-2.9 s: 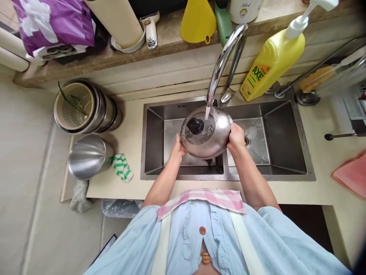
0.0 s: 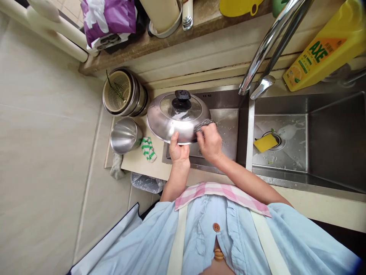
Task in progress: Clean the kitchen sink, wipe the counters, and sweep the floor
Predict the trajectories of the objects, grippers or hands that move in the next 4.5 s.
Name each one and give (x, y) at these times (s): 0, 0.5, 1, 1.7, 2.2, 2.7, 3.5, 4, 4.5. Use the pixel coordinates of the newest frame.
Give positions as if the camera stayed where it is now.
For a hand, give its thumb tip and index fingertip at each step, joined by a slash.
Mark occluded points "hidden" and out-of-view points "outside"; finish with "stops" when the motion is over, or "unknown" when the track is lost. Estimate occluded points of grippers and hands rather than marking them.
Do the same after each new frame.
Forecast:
steel pot lid with black knob: (178, 117) (182, 120) (188, 119) (190, 119) (189, 120) (190, 120) (191, 121) (218, 126) (229, 122)
steel wool scrubber: (204, 126) (212, 119) (202, 129) (206, 130) (202, 132) (184, 128) (223, 153) stops
left hand: (175, 128)/(175, 121) (176, 129)/(177, 122) (179, 133)/(180, 124) (181, 130)/(183, 122) (192, 139)/(188, 132) unknown
right hand: (204, 125)/(203, 126) (204, 123)/(202, 126) (204, 119)/(204, 121) (206, 132)/(205, 131) (203, 135)/(201, 132) (191, 126)/(193, 127) (215, 140)/(220, 141) (262, 71)/(258, 88) (263, 80)/(264, 86)

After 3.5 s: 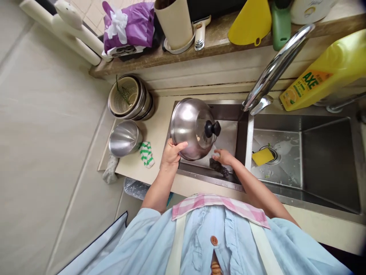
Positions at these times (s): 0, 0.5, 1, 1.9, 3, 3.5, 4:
steel pot lid with black knob: (193, 129) (217, 136) (228, 133) (217, 124) (216, 150) (217, 149) (218, 147)
left hand: (188, 143)/(186, 138) (227, 132)/(221, 129) (237, 127)/(233, 124) (197, 122)/(200, 119) (214, 184)/(214, 188) (182, 173)/(174, 158) (169, 173)/(193, 150)
right hand: (213, 150)/(218, 151) (260, 91)/(256, 105) (261, 98)/(261, 104) (260, 99)/(259, 104) unknown

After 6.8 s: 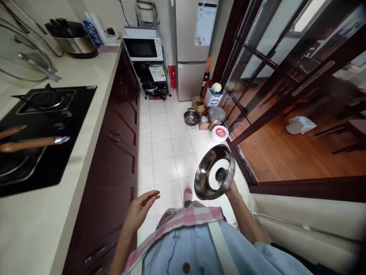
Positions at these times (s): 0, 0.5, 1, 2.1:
steel pot lid with black knob: (214, 173) (200, 137) (193, 119) (192, 123)
left hand: (155, 196)/(158, 193) (141, 134)/(143, 140) (167, 120)/(168, 124) (179, 129)/(180, 128)

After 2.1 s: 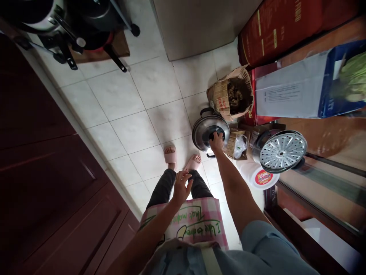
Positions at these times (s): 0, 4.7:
left hand: (191, 178)/(192, 176) outside
right hand: (212, 139)/(213, 135) outside

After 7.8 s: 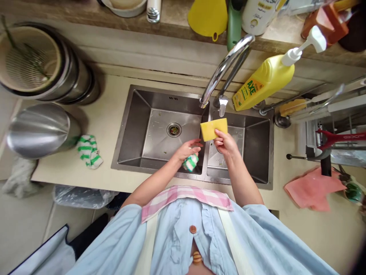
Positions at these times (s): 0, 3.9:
yellow sponge: (214, 129) (168, 102)
green and white striped cloth: (191, 161) (159, 161)
left hand: (203, 148)/(201, 142) (159, 144)/(164, 145)
right hand: (212, 133)/(216, 133) (163, 109)/(163, 89)

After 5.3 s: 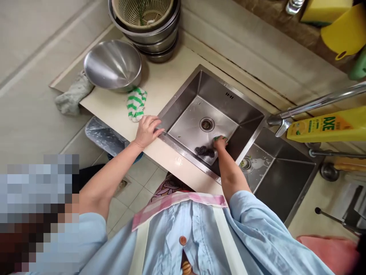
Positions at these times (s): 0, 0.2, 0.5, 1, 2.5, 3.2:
green and white striped cloth: (219, 141) (206, 127) (200, 95) (191, 121) (203, 114) (178, 139)
right hand: (214, 138)/(217, 136) (207, 129)/(208, 127) (201, 98)/(204, 97) (190, 125)/(191, 121) (206, 109)/(207, 107) (181, 143)/(177, 140)

